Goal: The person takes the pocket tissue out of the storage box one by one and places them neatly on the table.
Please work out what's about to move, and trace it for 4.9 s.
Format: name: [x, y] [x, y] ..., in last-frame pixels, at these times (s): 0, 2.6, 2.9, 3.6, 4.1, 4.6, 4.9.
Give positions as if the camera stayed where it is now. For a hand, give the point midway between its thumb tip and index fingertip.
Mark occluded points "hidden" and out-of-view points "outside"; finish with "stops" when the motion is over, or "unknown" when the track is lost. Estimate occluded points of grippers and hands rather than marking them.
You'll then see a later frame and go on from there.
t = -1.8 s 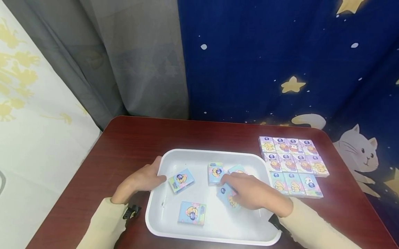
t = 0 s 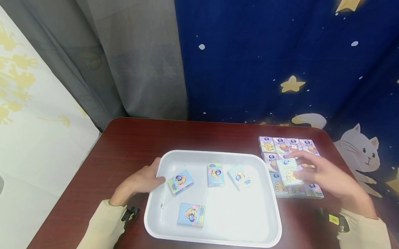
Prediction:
light blue pocket tissue pack: [289, 172] hidden [328, 186] stops

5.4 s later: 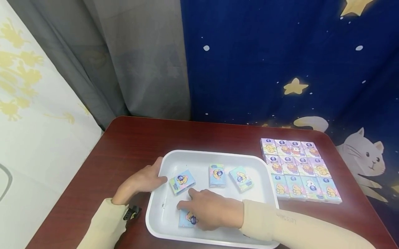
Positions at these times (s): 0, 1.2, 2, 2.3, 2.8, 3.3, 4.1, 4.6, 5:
white plastic storage tray: [214, 199] [214, 198] [214, 199] [214, 198] [214, 198] [214, 198] [208, 198] [204, 199] [204, 198]
light blue pocket tissue pack: [191, 216] [212, 201] [253, 191] [272, 193] [293, 204] [288, 214] stops
left hand: [164, 171] [164, 171] [163, 171] [164, 171] [164, 171] [163, 171] [158, 171] stops
right hand: [184, 217] [207, 194] [251, 186] [273, 187] [295, 199] [288, 210] [288, 212] [290, 208] [273, 191]

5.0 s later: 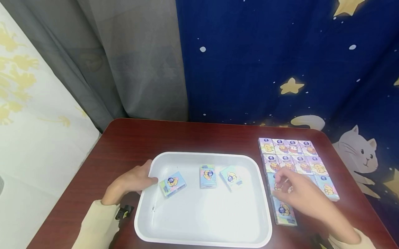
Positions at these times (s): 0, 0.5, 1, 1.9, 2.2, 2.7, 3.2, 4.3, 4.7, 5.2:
light blue pocket tissue pack: [231, 178] [231, 178] [230, 179] [228, 180] [226, 182] [225, 183] [235, 185] [288, 197] [305, 211] [305, 213]
right hand: [271, 189] [238, 174] [226, 178] [224, 179] [222, 181] [222, 182] [234, 178] [290, 192] [309, 208] [307, 211]

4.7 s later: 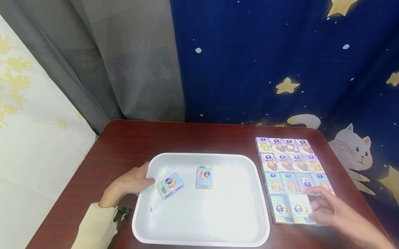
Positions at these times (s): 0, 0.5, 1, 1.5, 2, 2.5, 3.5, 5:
light blue pocket tissue pack: [204, 176] [204, 176] [204, 176] [204, 176] [204, 176] [204, 176] [205, 180] [228, 184]
right hand: [306, 206] [304, 209] [304, 211] [304, 208] [269, 183] [229, 171] [199, 179] [223, 177]

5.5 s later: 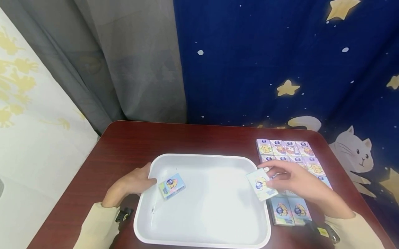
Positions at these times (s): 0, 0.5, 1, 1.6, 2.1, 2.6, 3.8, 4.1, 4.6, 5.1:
light blue pocket tissue pack: [262, 184] [294, 194] [322, 210] [320, 212] [319, 212] stops
right hand: [260, 176] [294, 187] [320, 203] [321, 208] [320, 210] [317, 203] [226, 178] [212, 177] [186, 178] [169, 190]

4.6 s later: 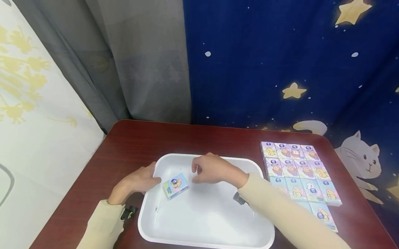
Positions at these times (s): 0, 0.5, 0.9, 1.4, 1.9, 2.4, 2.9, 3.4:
light blue pocket tissue pack: [176, 185] [176, 186] [176, 186] [185, 188] [200, 189] [212, 185] [229, 179] [252, 177]
right hand: [190, 178] [173, 189] [175, 190] [185, 189] [198, 188] [212, 184] [227, 179] [248, 177]

